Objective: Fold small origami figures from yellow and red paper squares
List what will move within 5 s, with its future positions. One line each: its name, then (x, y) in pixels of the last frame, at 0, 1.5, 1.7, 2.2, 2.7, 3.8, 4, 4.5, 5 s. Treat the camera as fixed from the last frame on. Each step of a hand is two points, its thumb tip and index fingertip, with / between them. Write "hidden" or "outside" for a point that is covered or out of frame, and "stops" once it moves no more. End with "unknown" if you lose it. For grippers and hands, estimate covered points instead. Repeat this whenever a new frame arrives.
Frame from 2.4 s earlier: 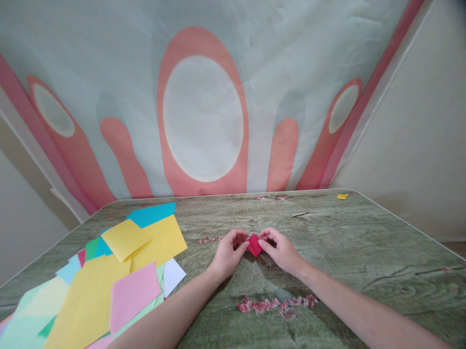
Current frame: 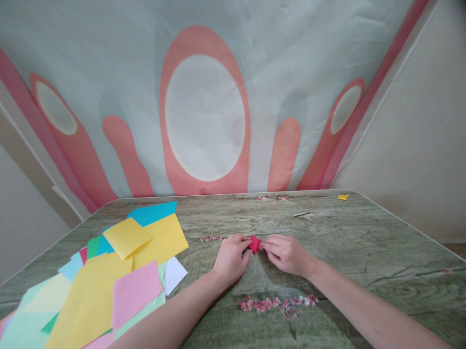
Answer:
right hand: (268, 251)/(259, 251) (268, 250)/(261, 249) (268, 250)/(261, 248) (268, 250)/(264, 251) (266, 251)/(262, 251) (265, 252)/(256, 248) (265, 252)/(254, 247) (261, 252)/(252, 245) (256, 256)/(251, 244)

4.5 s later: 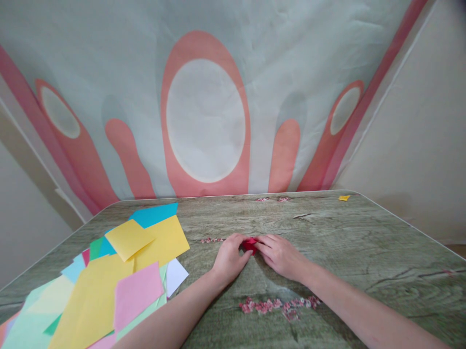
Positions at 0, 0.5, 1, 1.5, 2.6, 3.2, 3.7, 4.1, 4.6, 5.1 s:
left hand: (251, 251)/(253, 242) (250, 252)/(253, 241) (250, 251)/(252, 242) (252, 250)/(253, 240) (253, 247)/(252, 237) (255, 243)/(255, 239) stops
right hand: (262, 254)/(253, 246) (257, 258)/(252, 246) (263, 242)/(260, 244) (260, 240)/(254, 241) (256, 242)/(253, 240) (256, 240)/(253, 239) (255, 241)/(254, 239) (255, 241)/(254, 240) (260, 241)/(254, 241) (256, 247)/(255, 241)

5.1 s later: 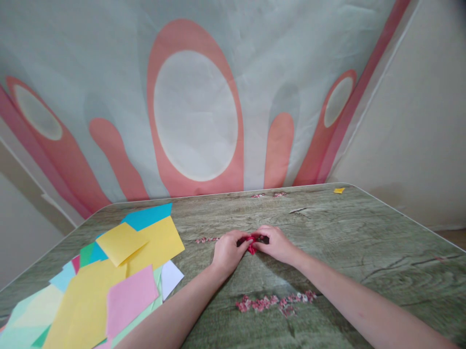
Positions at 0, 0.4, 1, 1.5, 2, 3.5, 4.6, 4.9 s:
left hand: (250, 241)/(253, 239) (250, 243)/(254, 240) (253, 247)/(255, 248) (254, 250)/(253, 251) (252, 251)/(254, 250) (243, 249)/(251, 245) (244, 246)/(251, 241) (246, 245)/(251, 241)

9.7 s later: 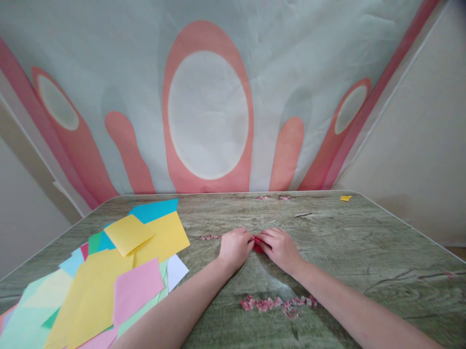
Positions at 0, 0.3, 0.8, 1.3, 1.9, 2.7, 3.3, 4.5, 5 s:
left hand: (253, 240)/(252, 245) (253, 241)/(251, 246) (254, 242)/(250, 246) (251, 244)/(255, 242) (251, 248)/(254, 245) (254, 255)/(261, 249) (252, 261)/(264, 252) (255, 245)/(254, 240) (254, 238)/(252, 239)
right hand: (258, 242)/(255, 239) (258, 244)/(255, 241) (259, 245)/(255, 244) (259, 248)/(253, 245) (267, 247)/(255, 248) (273, 242)/(253, 237) (268, 237)/(261, 231) (258, 248)/(260, 243) (257, 246)/(261, 249)

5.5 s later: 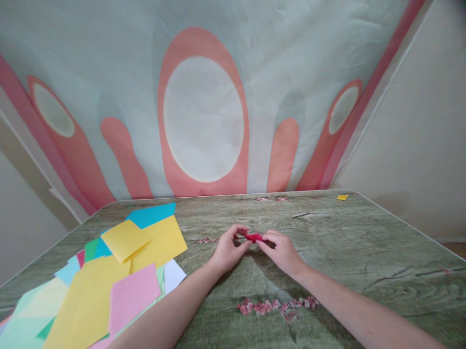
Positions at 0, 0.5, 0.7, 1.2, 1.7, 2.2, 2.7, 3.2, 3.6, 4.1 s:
left hand: (251, 242)/(249, 233) (251, 244)/(254, 240) (256, 248)/(258, 242) stops

